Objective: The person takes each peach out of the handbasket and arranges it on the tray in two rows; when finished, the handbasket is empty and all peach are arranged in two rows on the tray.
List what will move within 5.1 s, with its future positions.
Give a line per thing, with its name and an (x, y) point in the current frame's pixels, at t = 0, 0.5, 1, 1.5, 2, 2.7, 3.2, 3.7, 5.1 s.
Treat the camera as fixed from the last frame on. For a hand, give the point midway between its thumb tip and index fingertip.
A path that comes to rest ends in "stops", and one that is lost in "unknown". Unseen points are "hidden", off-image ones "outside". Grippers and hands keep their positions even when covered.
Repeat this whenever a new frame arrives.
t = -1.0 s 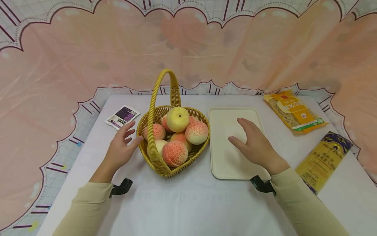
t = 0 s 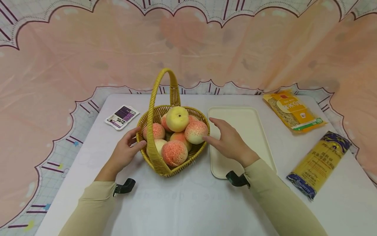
pink speckled peach: (196, 132) (196, 132) (196, 132) (196, 133) (197, 133) (198, 132) (209, 122) (221, 116) (221, 113)
right hand: (203, 128) (197, 127) (194, 128) (191, 132) (190, 130) (191, 129) (204, 120) (217, 114) (217, 111)

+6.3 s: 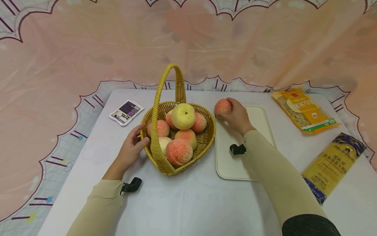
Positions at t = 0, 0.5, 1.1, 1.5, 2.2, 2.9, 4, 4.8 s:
right hand: (219, 106) (217, 105) (219, 106) (222, 106) (218, 106) (194, 109) (181, 115) (184, 112)

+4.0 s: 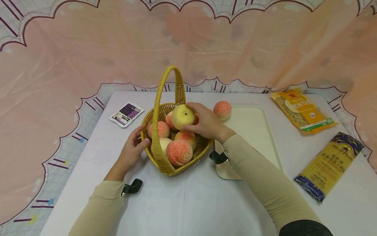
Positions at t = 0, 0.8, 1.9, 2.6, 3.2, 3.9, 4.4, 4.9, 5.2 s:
yellow peach: (183, 117) (186, 114) (210, 114) (231, 117) (251, 118) (258, 117) (259, 114) (259, 111) (259, 109)
right hand: (180, 116) (183, 113) (207, 114) (229, 116) (248, 117) (256, 113) (256, 111) (257, 107) (258, 105)

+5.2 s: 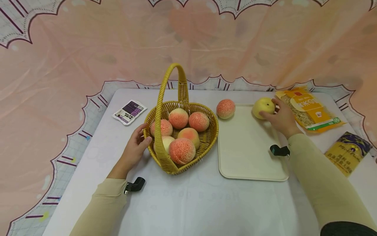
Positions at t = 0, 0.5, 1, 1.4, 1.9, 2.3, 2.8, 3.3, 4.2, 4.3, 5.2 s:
right hand: (262, 104) (263, 103) (264, 102) (265, 102) (267, 102) (269, 103) (260, 108) (235, 117) (208, 131) (205, 133) (187, 144)

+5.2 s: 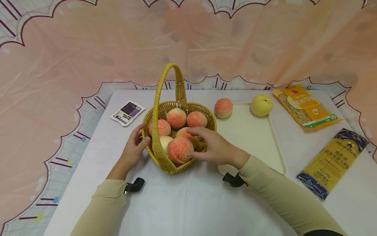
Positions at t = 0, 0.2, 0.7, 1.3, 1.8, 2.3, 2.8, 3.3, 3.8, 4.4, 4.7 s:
pink speckled peach: (180, 150) (180, 150) (180, 151) (179, 151) (179, 151) (181, 147) (190, 137) (206, 129) (220, 124) (232, 121) (234, 120)
right hand: (185, 143) (182, 145) (176, 148) (171, 149) (170, 149) (173, 146) (185, 136) (202, 129) (215, 124) (227, 119) (229, 119)

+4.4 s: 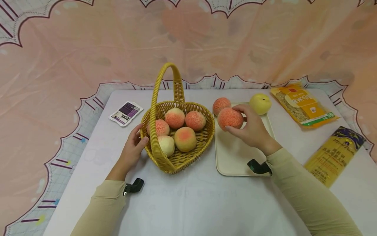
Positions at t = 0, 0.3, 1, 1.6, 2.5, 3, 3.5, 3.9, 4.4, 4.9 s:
pink speckled peach: (230, 120) (232, 119) (228, 121) (226, 119) (224, 119) (224, 119) (225, 120) (224, 122) (224, 120) (220, 121)

